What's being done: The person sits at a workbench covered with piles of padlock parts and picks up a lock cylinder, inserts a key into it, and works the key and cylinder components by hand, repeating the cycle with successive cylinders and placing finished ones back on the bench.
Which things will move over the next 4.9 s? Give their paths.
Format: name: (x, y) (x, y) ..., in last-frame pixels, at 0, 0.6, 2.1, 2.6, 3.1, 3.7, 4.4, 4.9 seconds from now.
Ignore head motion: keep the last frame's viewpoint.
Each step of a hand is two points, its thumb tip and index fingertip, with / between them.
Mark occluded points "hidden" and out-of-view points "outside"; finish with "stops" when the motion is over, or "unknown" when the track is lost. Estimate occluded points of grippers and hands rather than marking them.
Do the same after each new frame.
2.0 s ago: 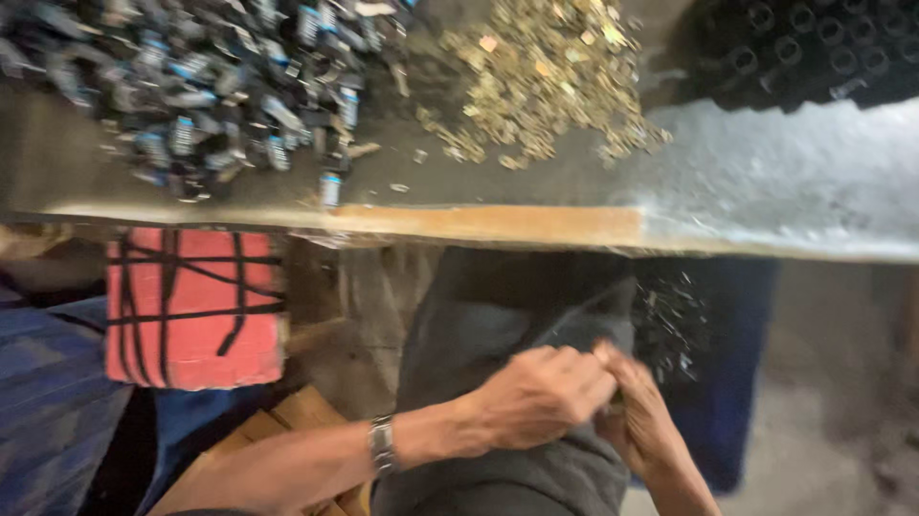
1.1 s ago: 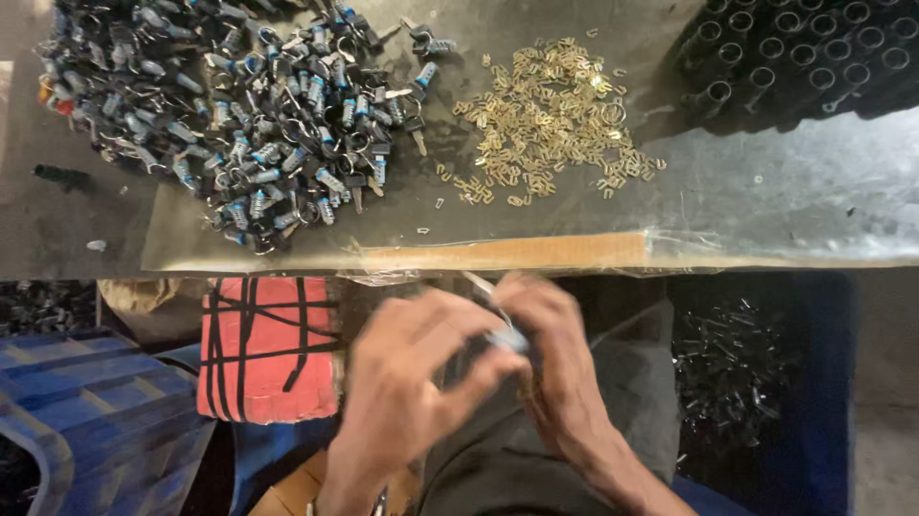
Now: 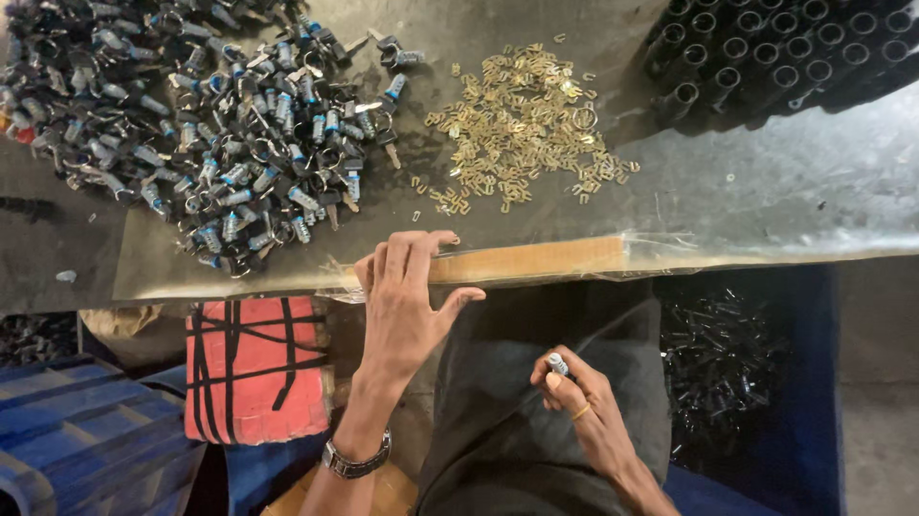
silver and blue lock cylinder with keys: (557, 365) (559, 361) (583, 376) (585, 374) (584, 375) (556, 387) (525, 345) (554, 363)
black tubular lock housing: (679, 100) (679, 100) (679, 100) (679, 100) (679, 100) (679, 100) (711, 173) (657, 382)
left hand: (488, 293)/(448, 235) (454, 286)/(440, 275) (551, 369)/(552, 356) (572, 379)/(567, 364) (574, 378)/(568, 364) (549, 389)/(560, 373) (516, 349)/(529, 340) (526, 367)/(550, 394)
right hand: (549, 374)/(539, 385) (552, 378)/(539, 378) (597, 383)/(572, 375) (595, 388)/(584, 380) (593, 391)/(583, 383) (584, 408)/(583, 380) (713, 163)/(758, 158) (661, 417)/(644, 352)

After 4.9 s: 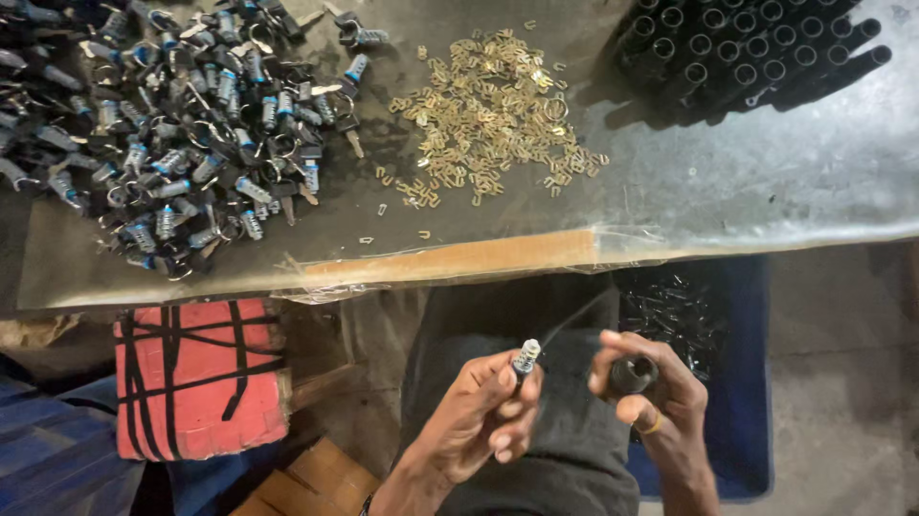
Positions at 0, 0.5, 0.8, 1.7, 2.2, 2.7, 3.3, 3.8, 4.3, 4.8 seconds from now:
silver and blue lock cylinder with keys: (527, 357) (553, 383) (561, 387) hidden hidden hidden hidden hidden hidden hidden
silver and blue lock cylinder with keys: hidden hidden hidden hidden (305, 190) (511, 348) (558, 345) (568, 343) (588, 347) (563, 356)
black tubular lock housing: (632, 374) (601, 381) (594, 389) hidden hidden hidden hidden hidden hidden hidden
small brass U-shaped clip: (424, 234) (424, 234) (424, 234) (424, 234) (424, 234) (464, 284) (521, 353) (527, 353) (534, 353) (541, 353)
left hand: (503, 365)/(527, 390) (531, 392)/(543, 432) (545, 394)/(536, 430) (510, 359)/(508, 335) (323, 176)/(305, 176) (459, 296)/(434, 245) (509, 359)/(510, 349) unknown
right hand: (635, 408)/(615, 343) (633, 380)/(616, 364) (618, 377)/(613, 370) (696, 368)/(686, 368) (594, 352)/(593, 332) (496, 360)/(499, 356) (571, 358)/(538, 357) (586, 354)/(557, 356) (578, 365)/(581, 358) (582, 369)/(571, 362)

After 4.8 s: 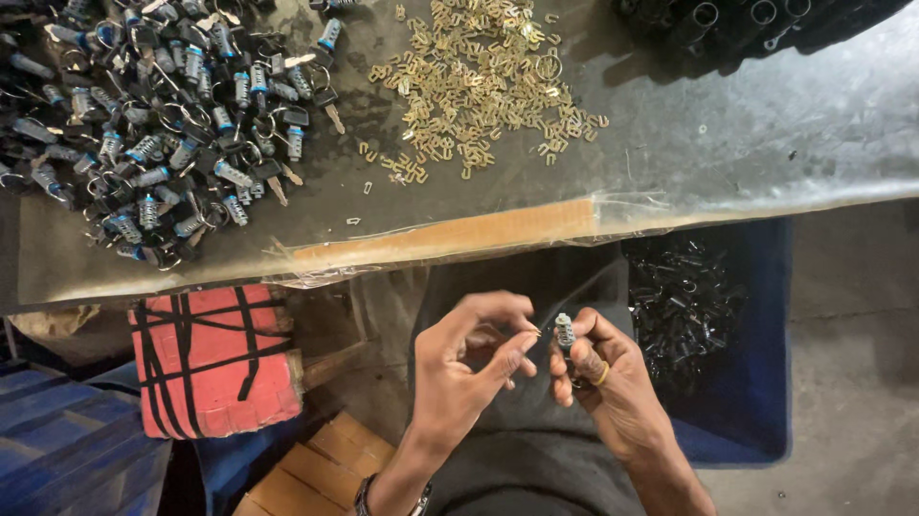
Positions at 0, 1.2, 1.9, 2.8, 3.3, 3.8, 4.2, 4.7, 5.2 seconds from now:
silver and blue lock cylinder with keys: (564, 333) (564, 351) (502, 342) (531, 354) (551, 358) (552, 381) hidden hidden hidden
silver and blue lock cylinder with keys: (294, 142) (294, 142) (294, 142) (294, 142) (294, 142) (294, 142) (294, 142) (317, 163) (530, 314)
black tubular lock housing: hidden hidden (791, 18) (615, 349) (584, 363) (581, 380) hidden hidden hidden
left hand: (525, 342)/(522, 315) (551, 355)/(558, 331) (502, 346)/(507, 344) (504, 363)/(526, 391) (533, 367)/(525, 400) (541, 398)/(527, 394) (399, 269)/(405, 262) (323, 174)/(302, 174) (415, 233)/(393, 186)
right hand: (583, 346)/(573, 337) (568, 365)/(579, 356) (762, 54)/(803, 7) (653, 339)/(634, 327) (609, 341)/(600, 338) (578, 348)/(578, 354) (713, 324)/(700, 334) (598, 365)/(598, 314) (522, 333)/(490, 321)

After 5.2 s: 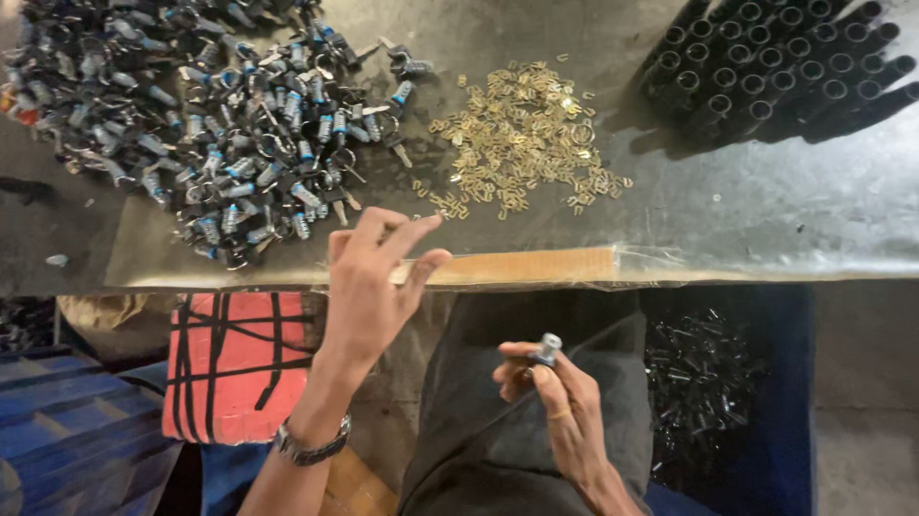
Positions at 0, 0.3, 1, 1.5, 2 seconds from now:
silver and blue lock cylinder with keys: (549, 348) (580, 353) (552, 361) (577, 347) (594, 345)
small brass U-shaped clip: hidden hidden hidden (511, 313) (520, 332)
left hand: (454, 258)/(442, 217) (488, 271)/(468, 219) (524, 303)/(500, 233) (507, 318)/(504, 309) (515, 339)/(511, 329)
right hand: (539, 365)/(510, 351) (570, 369)/(545, 353) (582, 353)/(542, 357) (582, 359)/(572, 350) (589, 356)/(597, 347)

